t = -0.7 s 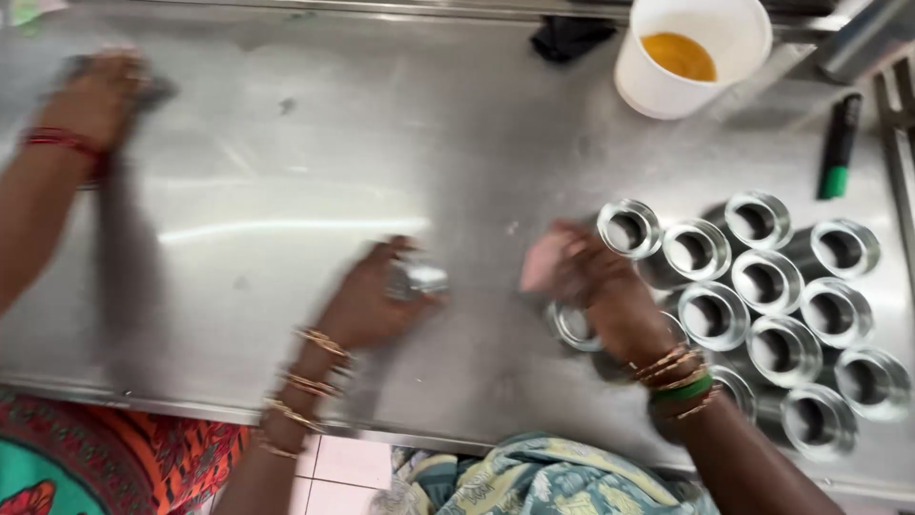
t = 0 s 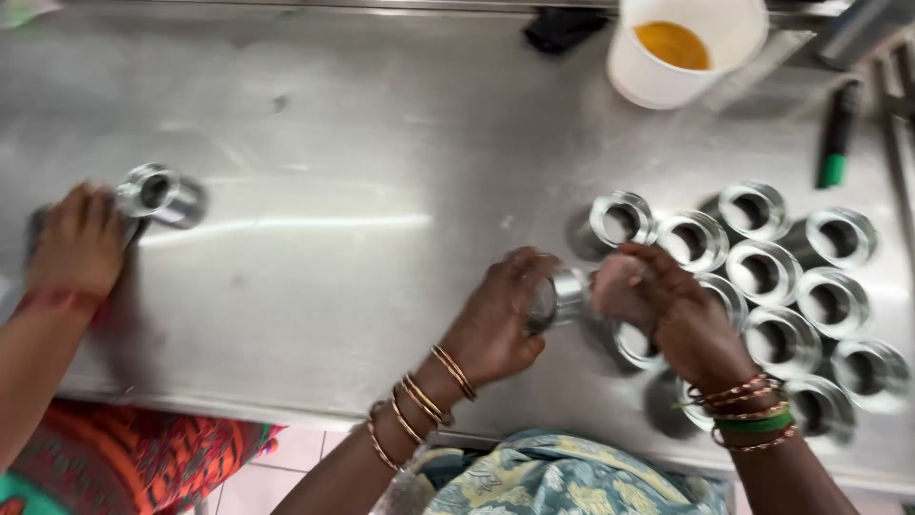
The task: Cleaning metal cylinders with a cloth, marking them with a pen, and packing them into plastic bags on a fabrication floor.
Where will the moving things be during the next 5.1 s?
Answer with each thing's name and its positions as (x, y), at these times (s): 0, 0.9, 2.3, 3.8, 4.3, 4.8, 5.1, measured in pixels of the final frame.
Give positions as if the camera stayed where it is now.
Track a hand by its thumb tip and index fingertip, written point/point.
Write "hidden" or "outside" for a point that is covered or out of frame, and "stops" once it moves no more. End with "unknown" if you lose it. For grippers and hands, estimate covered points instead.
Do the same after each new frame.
pink cloth: (616, 283) (798, 265) (796, 244) (782, 245) (596, 294) (598, 277) (601, 262)
metal cylinder: (558, 298) (364, 111) stops
metal cylinder: (638, 342) (638, 342) (663, 308) (433, 151) stops
metal cylinder: (691, 242) (691, 242) (691, 242) (703, 216) (693, 242) (462, 129) (462, 129)
metal cylinder: (719, 300) (719, 300) (719, 300) (719, 300) (719, 300) (629, 283) (559, 266)
left hand: (543, 331)/(556, 271) (480, 212)/(469, 136) (625, 358)/(624, 266) (652, 275)/(682, 201) (611, 285)/(593, 230) (524, 286)/(524, 207) (546, 309)/(553, 241)
right hand: (645, 267)/(622, 249) (826, 244)/(808, 221) (832, 234)/(817, 210) (811, 237)/(798, 209) (645, 246)/(608, 239) (637, 259)/(607, 252) (625, 247)/(599, 229)

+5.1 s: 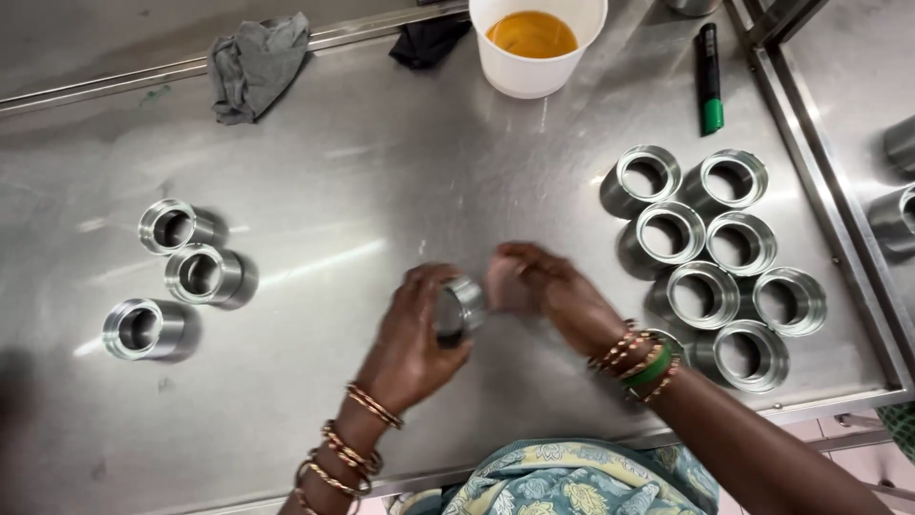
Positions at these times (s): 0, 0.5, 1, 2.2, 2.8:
pink cloth: (508, 282) (487, 325) (516, 248) (546, 273) (457, 343)
metal cylinder: (457, 308) (503, 306) (209, 363) stops
metal cylinder: (643, 177) (643, 177) (540, 251) (248, 295) (229, 291)
metal cylinder: (668, 236) (668, 236) (668, 236) (581, 274) (474, 325)
left hand: (468, 344)/(454, 275) (527, 346)/(496, 270) (461, 315)/(404, 239) (314, 301)/(247, 255) (493, 336)/(466, 301)
right hand: (524, 263)/(498, 249) (526, 261)/(494, 260) (543, 205)/(516, 208) (565, 245)/(544, 223) (480, 281)/(450, 285)

